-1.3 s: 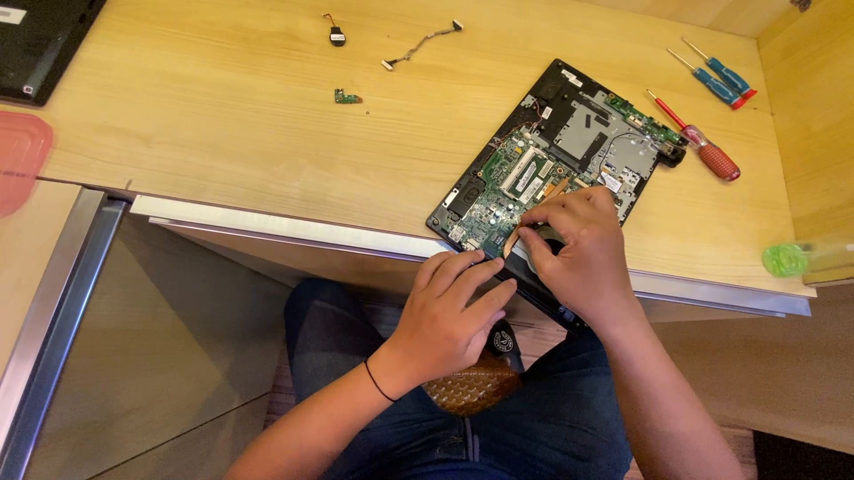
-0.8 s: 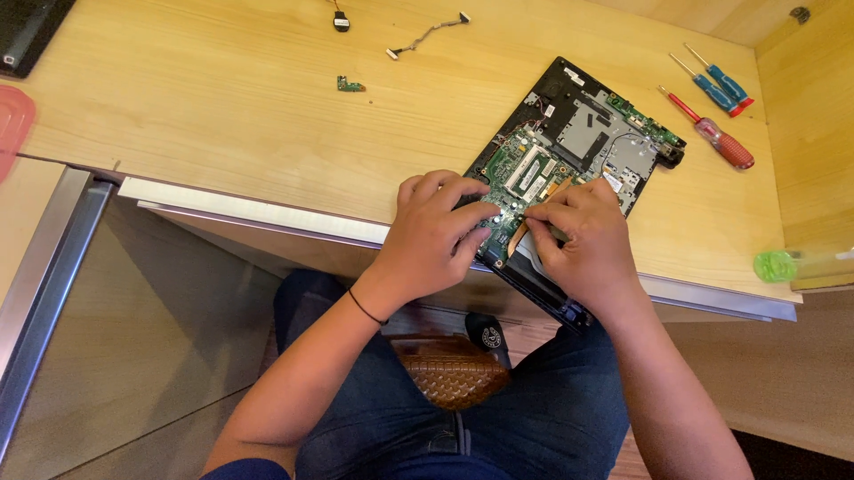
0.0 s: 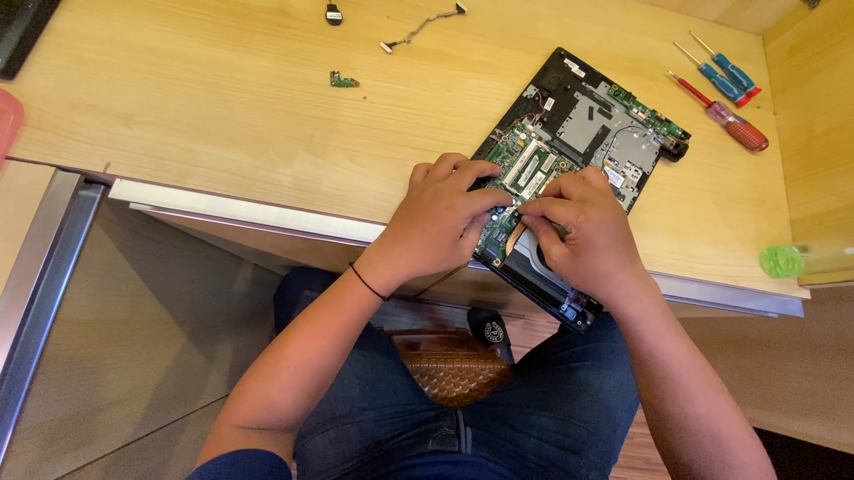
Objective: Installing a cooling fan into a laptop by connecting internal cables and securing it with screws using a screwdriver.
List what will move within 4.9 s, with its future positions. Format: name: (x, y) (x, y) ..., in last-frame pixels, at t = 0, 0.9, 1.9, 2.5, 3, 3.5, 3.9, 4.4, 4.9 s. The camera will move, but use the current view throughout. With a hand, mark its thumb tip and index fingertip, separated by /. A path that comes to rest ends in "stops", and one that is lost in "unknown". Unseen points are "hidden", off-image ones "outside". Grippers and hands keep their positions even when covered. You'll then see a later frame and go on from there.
left hand: (480, 215)/(506, 204) (503, 194)/(501, 196) (486, 192)/(492, 194) (467, 182)/(479, 187) (486, 181)/(494, 185) (493, 187)/(494, 191) (504, 184)/(497, 188) (509, 185)/(506, 187) (513, 182)/(507, 188)
right hand: (529, 213)/(525, 214) (516, 192)/(518, 185) (509, 197)/(510, 192) (505, 194)/(504, 191) (507, 192)/(507, 192) (508, 189)/(510, 190) (559, 203)/(558, 193) (581, 216)/(582, 203) (624, 215)/(623, 202)

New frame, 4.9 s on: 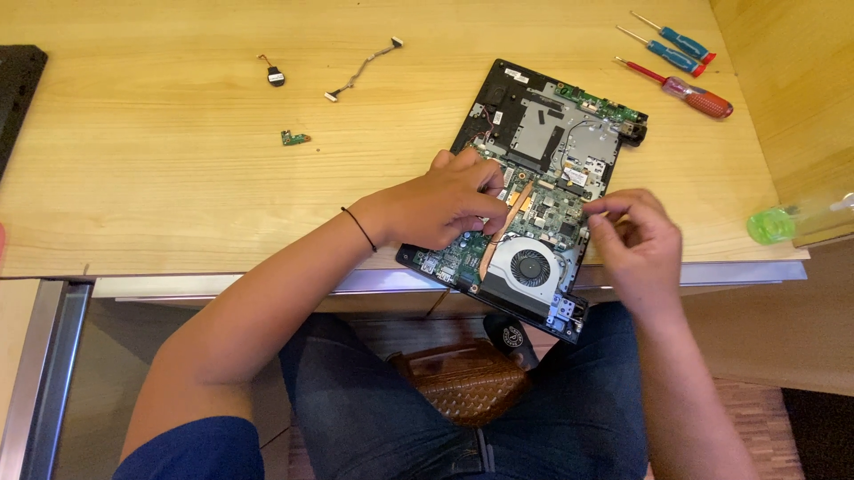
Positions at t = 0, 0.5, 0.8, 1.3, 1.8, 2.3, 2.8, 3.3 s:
open laptop with exposed motherboard: (526, 197) (545, 230) (527, 238) (524, 232) (542, 224) (539, 216) stops
red-handled screwdriver: (677, 88) (729, 192) (730, 222) (677, 222) (673, 188) (648, 149) stops
small green circuit board: (295, 139) (295, 139) (295, 139) (348, 110) (343, 178) (361, 261) (344, 267) (344, 267)
left hand: (486, 224)/(482, 234) (477, 215)/(491, 205) (385, 83)/(388, 82) (339, 123)/(342, 120) (341, 194)/(343, 193) (366, 272)/(362, 269) (399, 314)/(437, 288) (425, 319)/(461, 297)
right hand: (597, 215)/(593, 205) (738, 221)/(760, 198) (741, 255)/(746, 234) (681, 245)/(685, 234) (678, 213)/(685, 206) (663, 183)/(675, 166) stops

